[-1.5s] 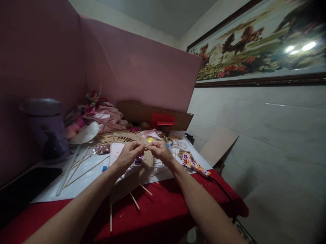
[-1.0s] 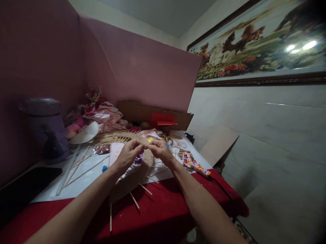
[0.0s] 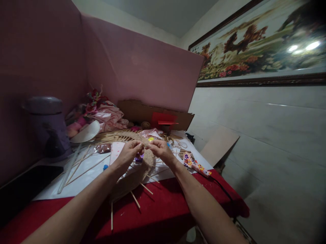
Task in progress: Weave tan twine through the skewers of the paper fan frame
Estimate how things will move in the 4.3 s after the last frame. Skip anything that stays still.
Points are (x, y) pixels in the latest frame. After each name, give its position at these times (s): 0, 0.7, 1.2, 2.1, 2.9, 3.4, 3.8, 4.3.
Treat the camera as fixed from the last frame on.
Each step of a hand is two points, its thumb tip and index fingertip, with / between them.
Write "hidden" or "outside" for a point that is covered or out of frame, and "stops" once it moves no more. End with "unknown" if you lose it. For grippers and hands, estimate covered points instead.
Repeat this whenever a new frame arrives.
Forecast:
twine-woven skewer fan frame: (137, 169) (137, 169) (137, 169) (137, 169) (137, 169) (137, 169) (138, 154) (139, 151)
left hand: (146, 143)/(144, 148) (147, 145)/(146, 148) (145, 149)/(144, 149) (145, 151)/(144, 154) (145, 154)/(144, 157) (145, 156)/(146, 157) (151, 167)/(151, 162) (149, 169)/(149, 164)
right hand: (148, 146)/(147, 149) (147, 146)/(148, 150) (151, 157)/(154, 160) (162, 176)/(161, 178) (152, 171)/(154, 171) (153, 170)/(154, 172) (156, 168)/(155, 171) (155, 168)/(155, 171)

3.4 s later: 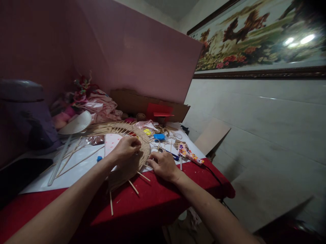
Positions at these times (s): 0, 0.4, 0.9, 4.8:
twine-woven skewer fan frame: (130, 165) (133, 145) (134, 142) (84, 117)
left hand: (139, 147)/(141, 148) (146, 158)/(146, 152) (144, 159)/(144, 155) (57, 106)/(63, 93)
right hand: (148, 161)/(149, 162) (151, 159)/(150, 162) (150, 159)/(150, 161) (134, 128)/(134, 131)

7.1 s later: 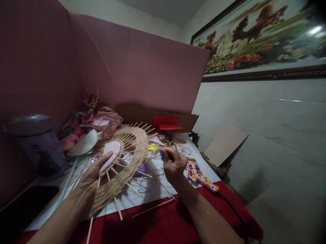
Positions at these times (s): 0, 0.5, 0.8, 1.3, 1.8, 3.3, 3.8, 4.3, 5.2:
tan twine strand: (159, 150) (157, 150) (152, 155) (155, 152) (160, 151) (155, 149) (154, 154) (152, 155) hidden
right hand: (161, 151)/(161, 151) (159, 152)/(159, 153) (152, 156)/(151, 159) (157, 152)/(159, 155) (162, 152)/(164, 154) (157, 152)/(157, 153) (154, 153)/(155, 155) (154, 156)/(155, 155) (148, 175)/(144, 165)

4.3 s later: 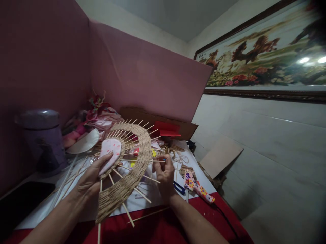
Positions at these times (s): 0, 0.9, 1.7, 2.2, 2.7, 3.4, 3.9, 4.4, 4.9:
twine-woven skewer fan frame: (126, 160) (126, 160) (127, 162) (128, 164) (131, 167) (131, 167) (129, 165) (127, 165) (126, 164)
tan twine strand: (154, 159) hidden hidden (156, 157) (156, 159) (157, 159) (158, 158) (162, 150) (165, 149)
right hand: (155, 160)/(156, 160) (149, 179)/(147, 168) (154, 162)/(150, 161) (158, 157)/(155, 159) (157, 160)/(158, 161) (158, 160)/(158, 162) (157, 158)/(158, 162) (165, 151)/(164, 153) (168, 151)/(166, 153)

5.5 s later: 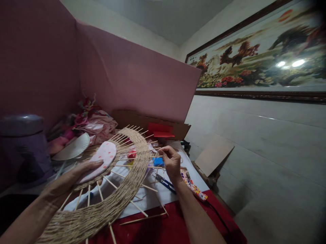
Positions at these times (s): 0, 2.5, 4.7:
twine-woven skewer fan frame: (119, 172) (127, 177) (102, 157)
left hand: (104, 167)/(105, 165) (116, 173)/(117, 170) (86, 161)/(87, 154)
right hand: (160, 151)/(159, 153) (154, 155)/(155, 157) (141, 146)/(145, 151)

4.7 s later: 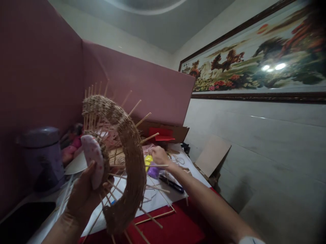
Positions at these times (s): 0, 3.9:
twine-woven skewer fan frame: (115, 161) (132, 175)
left hand: (101, 166)/(102, 159) (118, 176)/(118, 166)
right hand: (146, 150)/(151, 155) (162, 147)/(161, 149)

